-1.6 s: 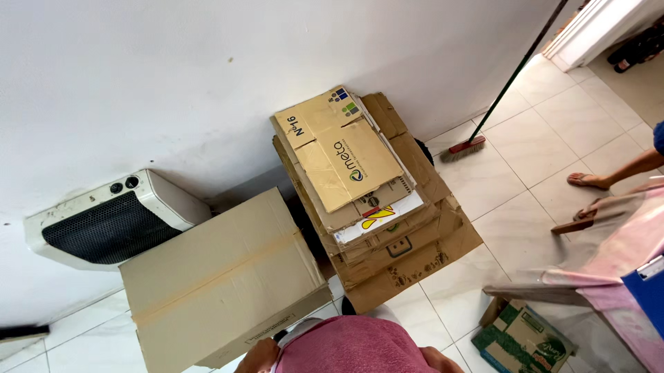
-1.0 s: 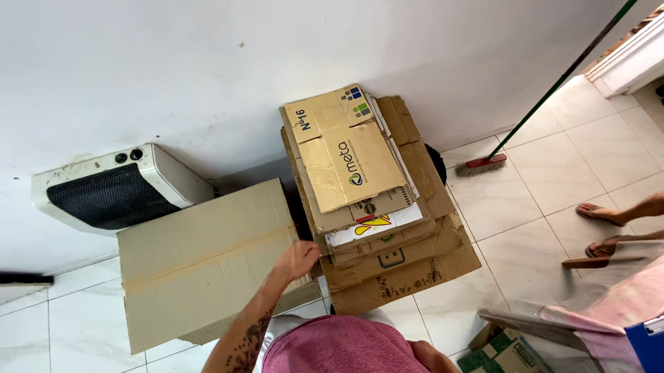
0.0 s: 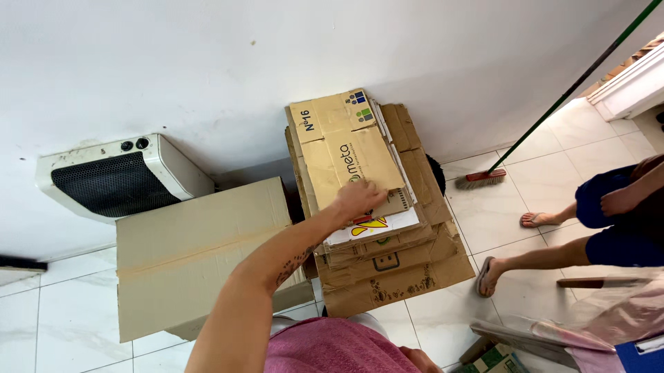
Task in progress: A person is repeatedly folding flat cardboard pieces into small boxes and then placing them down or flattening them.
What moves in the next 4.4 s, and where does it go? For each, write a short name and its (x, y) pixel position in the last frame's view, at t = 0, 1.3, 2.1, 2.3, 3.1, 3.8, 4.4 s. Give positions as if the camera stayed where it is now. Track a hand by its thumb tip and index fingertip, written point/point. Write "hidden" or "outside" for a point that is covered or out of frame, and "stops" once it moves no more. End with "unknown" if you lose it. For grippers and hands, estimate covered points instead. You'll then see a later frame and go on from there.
small tan 'meta Nº16' cardboard box: (345, 152) (247, 181) (208, 256) (211, 258) (207, 260) (210, 253) (209, 260)
left hand: (367, 201)/(383, 188) (176, 216)/(174, 211) (132, 288)/(130, 276) (135, 285)/(125, 267) (141, 264)/(149, 257) (155, 267)/(159, 241) (142, 239)/(152, 247)
right hand: (401, 359)/(392, 365) (367, 345)/(368, 340) (227, 254)/(239, 225) (236, 261)/(248, 233) (222, 280)/(224, 266) (214, 267)/(226, 243) (207, 253)/(225, 242)

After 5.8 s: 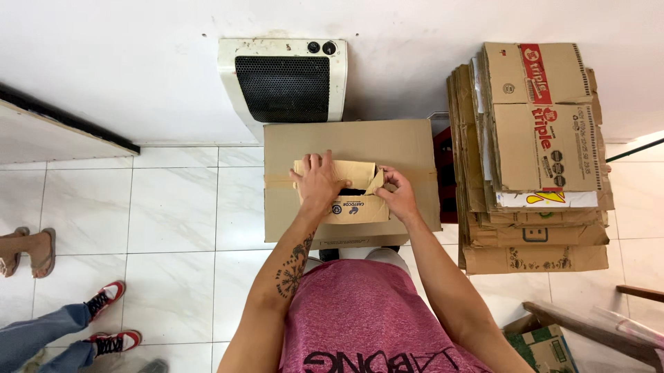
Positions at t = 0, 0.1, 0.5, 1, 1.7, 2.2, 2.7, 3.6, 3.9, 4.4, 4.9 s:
small tan 'meta Nº16' cardboard box: (345, 191) (346, 190) (353, 190) (355, 184) (353, 180) (353, 179) (352, 179) (352, 187) stops
left hand: (349, 182)/(330, 157) (348, 182)/(329, 157) (326, 171)/(307, 161) (325, 180)/(312, 162) (317, 193)/(307, 183) (316, 177)/(331, 158) (317, 178)/(328, 151) (332, 169)/(322, 168) (329, 177)/(312, 170) (326, 188)/(312, 180) (323, 187)/(312, 185)
right hand: (373, 190)/(379, 181) (371, 189)/(378, 179) (375, 179)/(395, 158) (383, 168)/(400, 164) (377, 209)/(397, 182) (383, 209)/(388, 204) (371, 209)/(377, 200) (378, 183)/(388, 178) (388, 179)/(393, 178) (376, 191)/(388, 173) (378, 185)/(386, 180)

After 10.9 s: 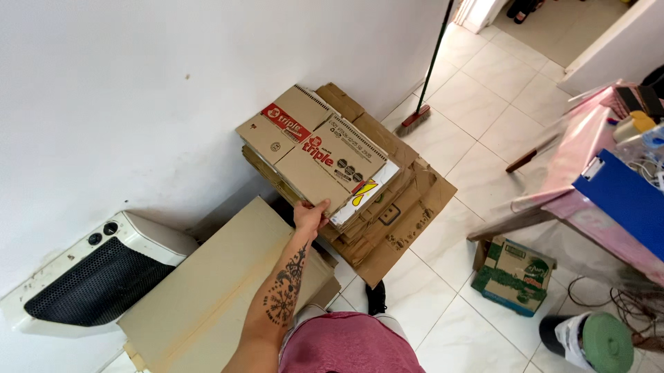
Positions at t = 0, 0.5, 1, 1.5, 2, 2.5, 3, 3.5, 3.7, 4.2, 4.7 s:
brown 'triple' cardboard box with red stripe: (311, 148) (309, 155) (282, 220) (236, 314) (228, 322) (214, 320) (224, 316) (222, 317) (223, 316) (232, 310) (239, 304)
left hand: (329, 198)/(313, 205) (314, 209)/(308, 204) (241, 288)/(249, 284) outside outside/(160, 366) outside/(151, 360) (177, 352)/(170, 326) (178, 330)/(170, 298) (176, 329)/(166, 303) (169, 306)/(191, 305) (196, 313)/(199, 318)

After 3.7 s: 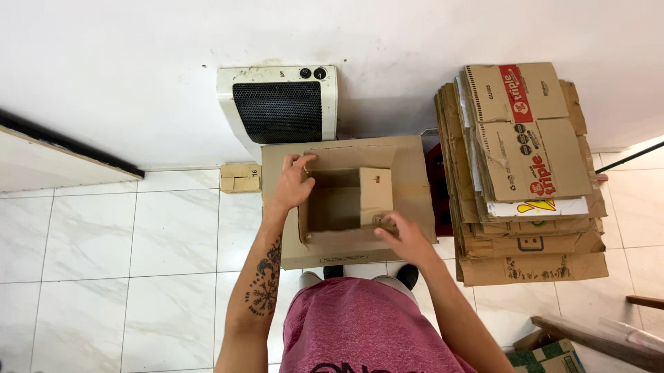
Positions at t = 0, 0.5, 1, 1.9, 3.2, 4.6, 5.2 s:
left hand: (310, 183)/(315, 159) (323, 163)/(325, 176) (320, 184)/(316, 189) (324, 195)/(311, 178) (309, 201)/(292, 192) (325, 167)/(317, 180) (329, 174)/(315, 186)
right hand: (374, 232)/(382, 224) (357, 197)/(386, 180) (383, 182)/(395, 186) (375, 196)/(389, 178) (380, 238)/(396, 207) (351, 202)/(379, 190) (351, 201)/(382, 184)

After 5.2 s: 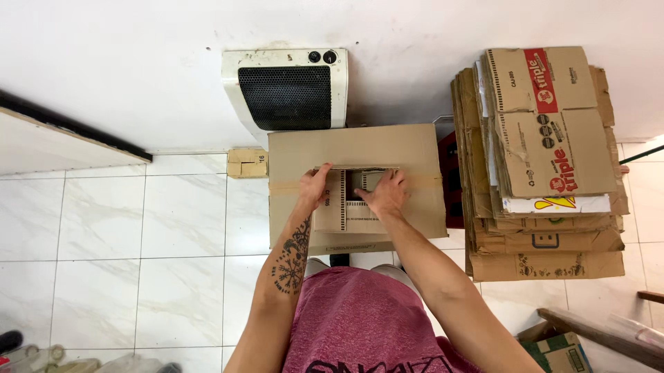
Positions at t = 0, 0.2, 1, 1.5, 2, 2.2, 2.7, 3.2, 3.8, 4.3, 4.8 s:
brown 'triple' cardboard box with red stripe: (356, 200) (358, 200) (359, 198) (356, 195) (343, 193) (322, 206) (262, 224) (189, 214) (228, 195) (250, 167) (252, 165)
left hand: (334, 163)/(320, 174) (336, 166)/(320, 174) (329, 184)/(317, 181) (331, 192)/(318, 179) (306, 211)/(299, 206) (286, 244)/(274, 236) (227, 259)/(225, 247) (163, 243)/(166, 236) (203, 213)/(202, 212) (230, 182)/(227, 180) (231, 179)/(226, 182)
right hand: (356, 191)/(389, 174) (359, 191)/(387, 178) (399, 179)/(400, 186) (378, 196)/(395, 197) (375, 210)/(384, 195) (358, 219)/(366, 201) (294, 236)/(308, 216) (211, 234)/(233, 219) (220, 248)/(229, 246) unknown

